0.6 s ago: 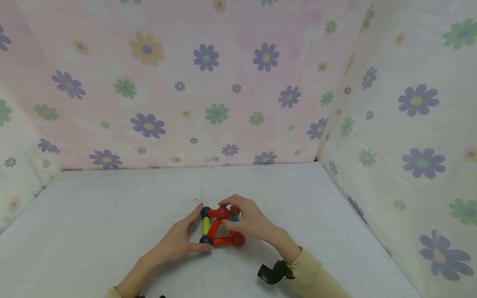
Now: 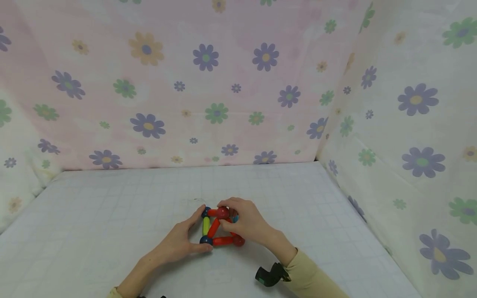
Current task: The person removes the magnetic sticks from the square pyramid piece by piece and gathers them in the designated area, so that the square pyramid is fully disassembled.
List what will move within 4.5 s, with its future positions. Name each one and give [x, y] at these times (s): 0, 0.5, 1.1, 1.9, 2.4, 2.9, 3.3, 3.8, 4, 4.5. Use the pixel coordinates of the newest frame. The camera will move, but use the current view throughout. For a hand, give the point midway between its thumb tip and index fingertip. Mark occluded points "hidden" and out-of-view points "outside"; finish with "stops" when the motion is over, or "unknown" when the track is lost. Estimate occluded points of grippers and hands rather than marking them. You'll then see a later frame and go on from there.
red magnetic ball: [224, 213] [223, 213] [223, 214] [226, 213] [235, 212] [245, 213] [250, 212] [254, 210] stops
red magnetic stick: hidden hidden hidden [234, 233] [237, 230] [241, 229] [244, 226] stops
right hand: [223, 216] [223, 216] [222, 217] [226, 216] [235, 215] [245, 214] [251, 214] [255, 213] stops

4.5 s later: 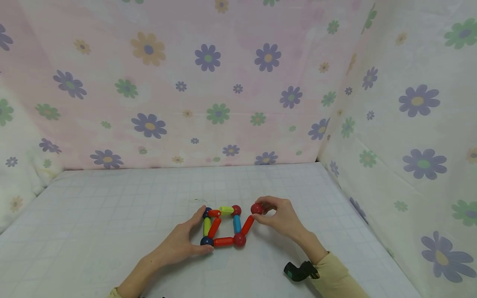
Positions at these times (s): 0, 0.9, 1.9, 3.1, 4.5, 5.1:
red magnetic ball: [256, 209] [261, 196] [256, 183] stops
right hand: [258, 212] [264, 197] [260, 184] [260, 184] [256, 209] [248, 223]

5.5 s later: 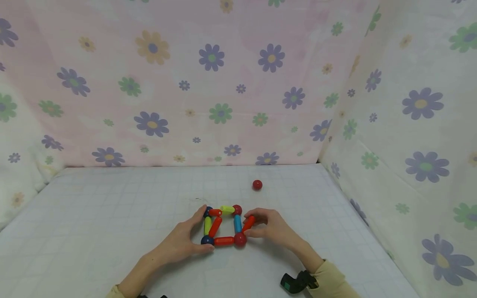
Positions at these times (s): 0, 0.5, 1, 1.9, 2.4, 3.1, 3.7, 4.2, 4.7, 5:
red magnetic stick: [249, 223] [250, 224] [251, 225] [252, 226] [256, 213] [256, 206] [258, 187] [262, 189] [262, 192] [262, 195]
right hand: [248, 226] [250, 227] [251, 229] [250, 229] [254, 216] [257, 207] [263, 187] [269, 188] [271, 191] [271, 194]

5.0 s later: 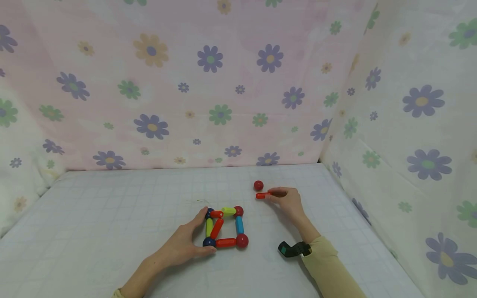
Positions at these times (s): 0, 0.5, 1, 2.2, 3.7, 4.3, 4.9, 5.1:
right hand: [272, 194] [272, 195] [273, 196] [273, 191] [235, 211] stops

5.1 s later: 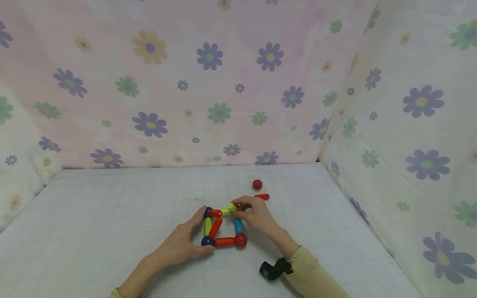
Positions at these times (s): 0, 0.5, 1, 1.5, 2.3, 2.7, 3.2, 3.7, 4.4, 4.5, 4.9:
yellow-green magnetic stick: [233, 207] [240, 205] [248, 207] [250, 207] [251, 208] [251, 208] [250, 209] [251, 209] [268, 194] [267, 195] [266, 198]
right hand: [235, 209] [240, 209] [245, 210] [248, 211] [247, 211] [247, 210] [247, 210] [248, 209] [266, 194] [266, 195] [270, 198]

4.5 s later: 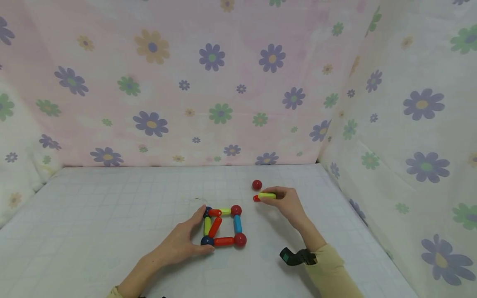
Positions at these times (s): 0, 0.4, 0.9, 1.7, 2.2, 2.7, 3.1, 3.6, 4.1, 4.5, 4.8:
right hand: [266, 195] [270, 198] [272, 202] [273, 202] [274, 202] [274, 201] [275, 200] [261, 192] [235, 197] [225, 208] [221, 212]

